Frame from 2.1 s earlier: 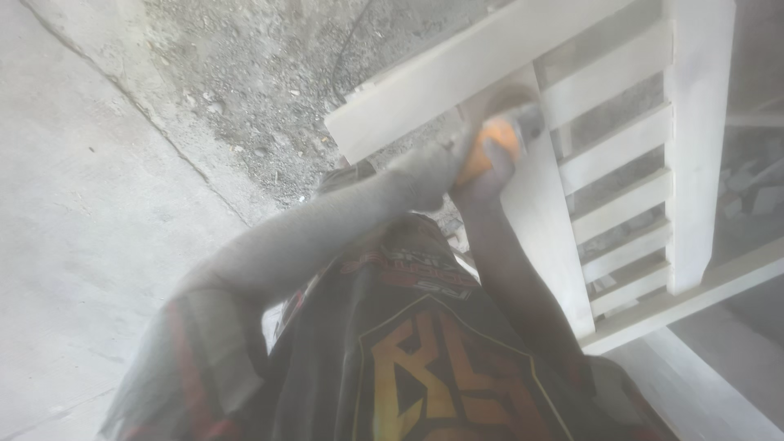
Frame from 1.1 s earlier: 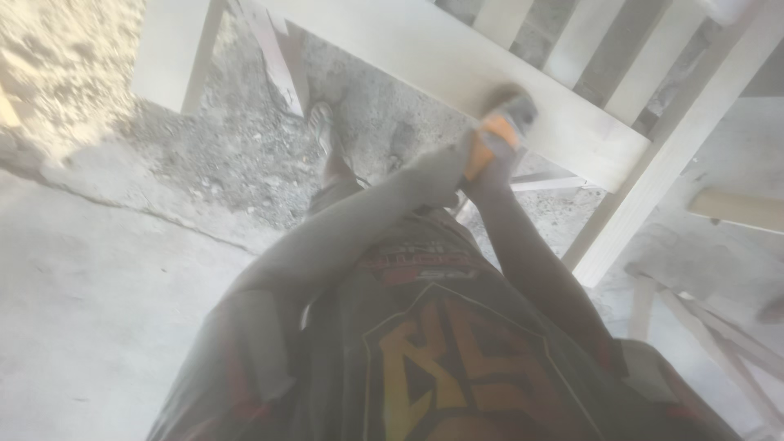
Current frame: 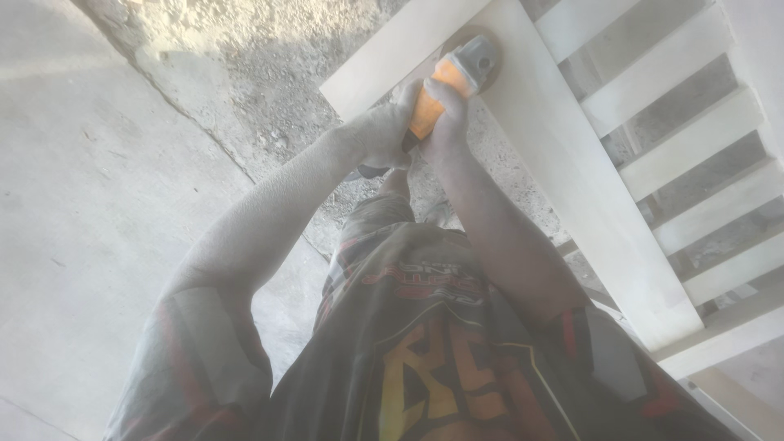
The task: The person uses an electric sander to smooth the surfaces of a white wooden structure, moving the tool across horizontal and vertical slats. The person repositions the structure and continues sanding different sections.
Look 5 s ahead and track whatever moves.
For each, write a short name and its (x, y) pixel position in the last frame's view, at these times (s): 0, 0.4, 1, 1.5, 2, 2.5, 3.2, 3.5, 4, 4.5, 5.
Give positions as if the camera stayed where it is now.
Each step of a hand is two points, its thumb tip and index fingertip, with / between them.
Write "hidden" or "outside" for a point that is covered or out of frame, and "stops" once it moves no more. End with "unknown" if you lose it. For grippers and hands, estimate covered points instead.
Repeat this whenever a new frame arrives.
orange and grey electric disc sander: (443, 88) (523, 140) (649, 291) (533, 166) (480, 115) (619, 269) (524, 170) (463, 64) (571, 166) (656, 290) (574, 147)
left hand: (401, 163)/(411, 78) (467, 205)/(493, 127) (584, 303)/(630, 273) (471, 215)/(508, 149) (433, 181)/(446, 101) (564, 293)/(587, 266) (467, 217)/(498, 153) (426, 146)/(430, 59) (515, 219)/(543, 148) (597, 315)/(636, 276) (510, 202)/(547, 135)
right hand: (432, 86)/(425, 71) (505, 138)/(496, 129) (647, 285)/(635, 263) (524, 164)/(514, 154) (466, 112)/(466, 98) (612, 260)/(606, 247) (511, 163)/(499, 157) (450, 61)/(443, 52) (563, 161)/(552, 148) (660, 287)/(652, 264) (567, 140)/(551, 129)

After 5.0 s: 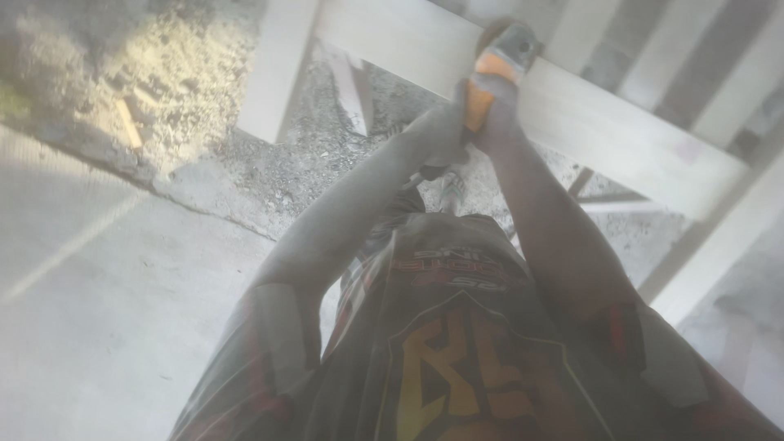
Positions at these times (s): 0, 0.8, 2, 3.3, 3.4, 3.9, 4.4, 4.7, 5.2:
orange and grey electric disc sander: (490, 80) (423, 77) (569, 185) (667, 275) (658, 265) (647, 254) (665, 257) (673, 255) (648, 269)
left hand: (454, 155)/(459, 81) (405, 157)/(387, 76) (553, 250)/(547, 182) (548, 148)/(565, 105) (560, 147)/(576, 102) (562, 155)/(573, 111) (566, 154)/(577, 111) (569, 151)/(580, 107) (550, 128)/(559, 93)
right hand: (481, 76)/(468, 75) (409, 74)/(401, 69) (556, 177)/(542, 170) (655, 258)/(660, 259) (648, 255)/(655, 258) (635, 242)/(644, 244) (648, 245)/(652, 246) (650, 244)/(654, 240) (627, 260)/(650, 261)

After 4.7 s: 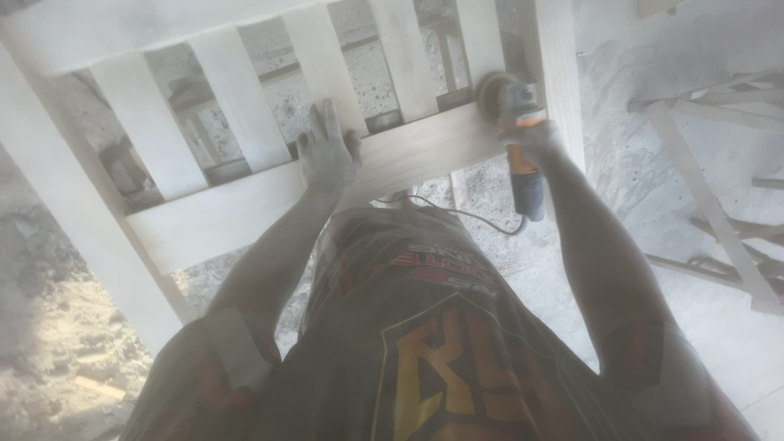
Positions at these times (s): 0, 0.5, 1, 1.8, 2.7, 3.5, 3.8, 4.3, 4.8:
orange and grey electric disc sander: (523, 137) (506, 168) (434, 161) (474, 149) (478, 163) (442, 171) (481, 143) (454, 133) (448, 146)
left hand: (352, 135)/(324, 100) (325, 129)/(304, 100) (254, 151)/(220, 118) (241, 154)/(199, 123) (284, 126)/(266, 100) (285, 132)/(272, 105) (368, 165)/(363, 124) (434, 177)/(450, 119) (433, 185)/(459, 128)
right hand: (495, 144)/(504, 136) (481, 176)/(506, 158) (412, 174)/(430, 149) (445, 147)/(458, 132) (455, 157)/(472, 143) (419, 175)/(446, 164) (457, 136)/(470, 134) (442, 141)/(452, 141) (439, 150)/(451, 157)

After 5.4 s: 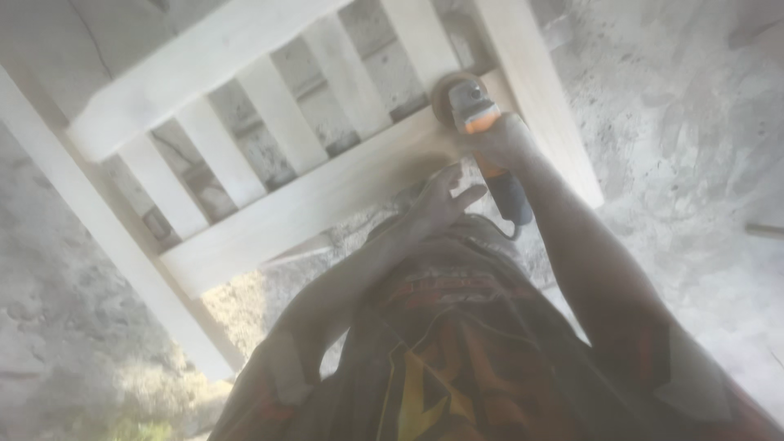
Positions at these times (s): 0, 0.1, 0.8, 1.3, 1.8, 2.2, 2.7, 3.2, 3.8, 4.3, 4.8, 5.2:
orange and grey electric disc sander: (486, 137) (451, 134) (424, 143) (383, 169) (381, 161) (391, 147) (354, 161) (387, 154) (380, 153) (394, 143) (373, 110) (382, 168)
left hand: (477, 190)/(454, 161) (475, 191)/(454, 164) (458, 182)/(419, 152) (423, 197)/(382, 172) (417, 195)/(374, 172) (427, 184)/(382, 159) (393, 193)/(350, 172) (419, 196)/(379, 165) (409, 199)/(373, 164) (421, 192)/(381, 155) (407, 154)/(369, 121) (411, 211)/(375, 180)
right hand: (452, 139)/(479, 130) (424, 147)/(448, 143) (413, 150)/(413, 148) (370, 175)/(370, 161) (366, 170)/(370, 160) (380, 154)/(381, 146) (341, 171)/(342, 165) (373, 161)/(375, 153) (364, 161)/(364, 150) (380, 149)/(384, 140) (359, 117)/(369, 107) (368, 176)/(368, 162)

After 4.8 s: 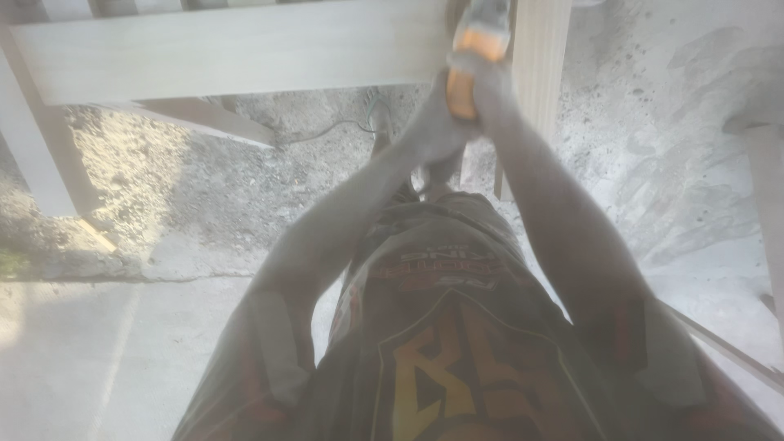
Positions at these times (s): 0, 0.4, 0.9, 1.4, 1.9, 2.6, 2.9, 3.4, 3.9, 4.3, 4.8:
orange and grey electric disc sander: (473, 59) (448, 128) (392, 118) (425, 114) (347, 124) (399, 140) (337, 124) (467, 93) (372, 84) (447, 90) (491, 125)
left hand: (487, 129)/(457, 67) (456, 188)/(427, 134) (415, 174)/(376, 122) (435, 183)/(405, 126) (381, 180)/(339, 130) (414, 202)/(383, 150) (379, 177)/(342, 139) (485, 157)/(455, 100) (414, 134)/(368, 100) (465, 155)/(432, 103) (493, 192)/(471, 131)
right hand: (456, 58)/(462, 49) (432, 130)/(436, 113) (373, 125)/(379, 108) (406, 125)/(410, 108) (326, 137)/(332, 124) (376, 147)/(380, 134) (319, 141)/(321, 126) (446, 98)/(452, 84) (353, 99)/(359, 82) (423, 97)/(427, 82) (467, 128)/(473, 112)

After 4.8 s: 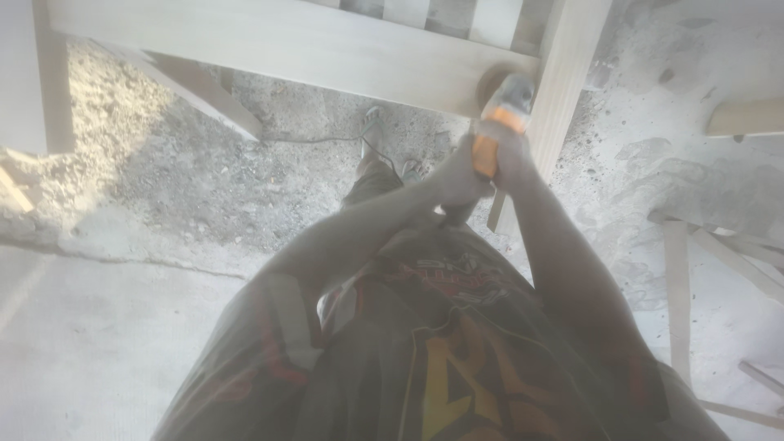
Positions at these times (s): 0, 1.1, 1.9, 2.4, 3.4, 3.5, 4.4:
orange and grey electric disc sander: (497, 130) (455, 100) (417, 146) (313, 111) (260, 57) (254, 55) outside
left hand: (490, 190)/(475, 135) (463, 162)/(434, 115) (419, 208)/(393, 152) (342, 169)/(313, 127) (282, 120)/(242, 70) (279, 117)/(232, 63) outside
right hand: (481, 125)/(481, 118) (437, 102)/(437, 95) (401, 148)/(404, 133) (289, 119)/(292, 107) (248, 65)/(258, 56) (239, 60)/(253, 52) outside

